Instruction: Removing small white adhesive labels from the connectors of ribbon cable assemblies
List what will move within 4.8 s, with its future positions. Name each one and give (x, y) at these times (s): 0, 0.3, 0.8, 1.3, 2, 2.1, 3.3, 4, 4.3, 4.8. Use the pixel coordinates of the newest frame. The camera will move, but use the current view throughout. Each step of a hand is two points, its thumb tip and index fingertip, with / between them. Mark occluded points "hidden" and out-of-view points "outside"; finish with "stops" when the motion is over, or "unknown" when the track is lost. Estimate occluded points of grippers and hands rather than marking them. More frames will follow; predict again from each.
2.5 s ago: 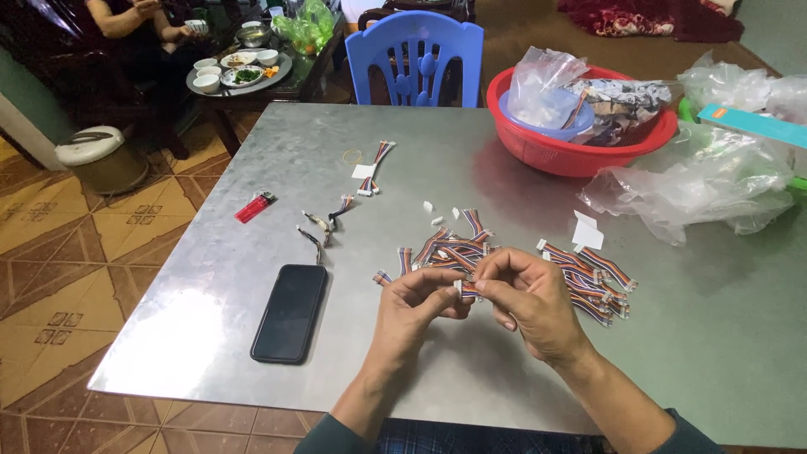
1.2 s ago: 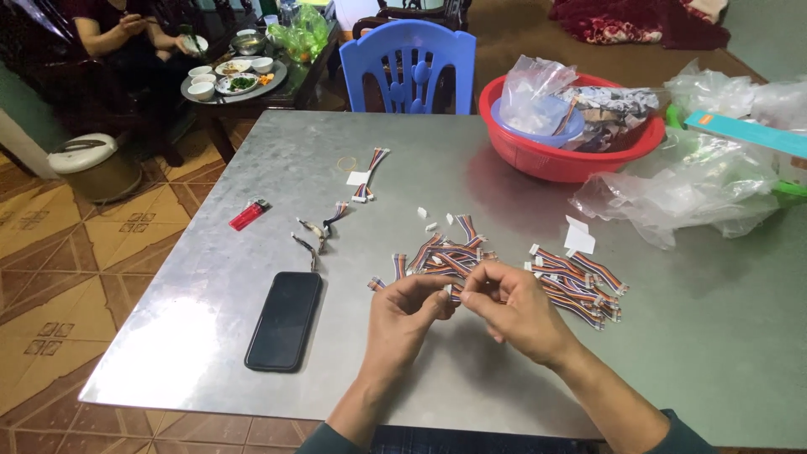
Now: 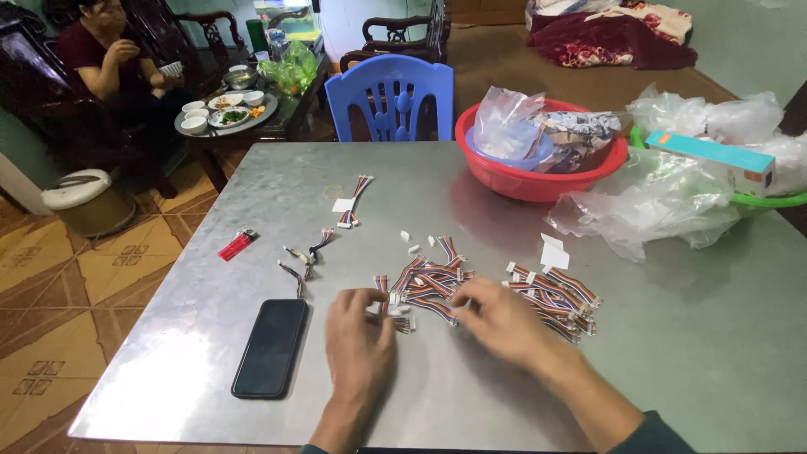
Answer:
left hand: (386, 319)/(390, 304) (382, 321)/(380, 306) (396, 302)/(393, 298) (402, 301)/(403, 293) (433, 317)/(433, 327) (436, 324)/(438, 331) (441, 334)/(438, 342) (427, 316)/(431, 324) (425, 313)/(432, 319) (436, 321)/(439, 334)
right hand: (454, 313)/(453, 311) (446, 327)/(446, 316) (445, 318)/(448, 317) (437, 328)/(441, 327) (434, 313)/(429, 308) (432, 317)/(429, 319) (445, 292)/(455, 292) (429, 308)/(433, 313) (432, 305)/(437, 311) (435, 299)/(437, 301)

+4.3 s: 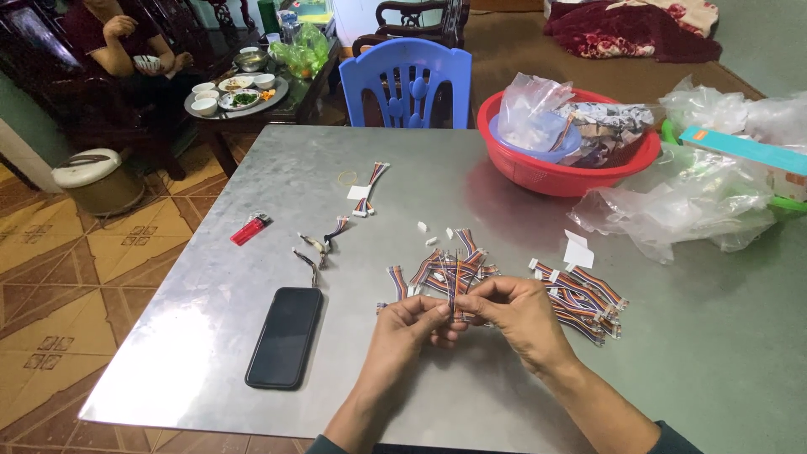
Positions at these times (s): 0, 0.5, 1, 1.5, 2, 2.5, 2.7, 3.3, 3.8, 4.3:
multicolored ribbon cable: (455, 285) (468, 308) (497, 276) (485, 279) (472, 284) (474, 291) (474, 292) (474, 291) (470, 293) (462, 292)
left hand: (449, 307)/(456, 313) (461, 315)/(463, 329) (417, 316)/(429, 295) (423, 303)/(421, 301) (434, 293)/(441, 288) (444, 303)/(445, 278) (447, 304)/(448, 280) (449, 306)/(450, 281) (449, 310)/(449, 286) (450, 306)/(445, 294)
right hand: (457, 298)/(462, 305) (461, 293)/(463, 295) (479, 276)/(482, 274) (468, 292)/(475, 293) (463, 304)/(464, 303) (463, 314)/(469, 315) (463, 315)/(470, 316) (459, 314)/(464, 310) (455, 316)/(464, 313) (456, 307)/(459, 310)

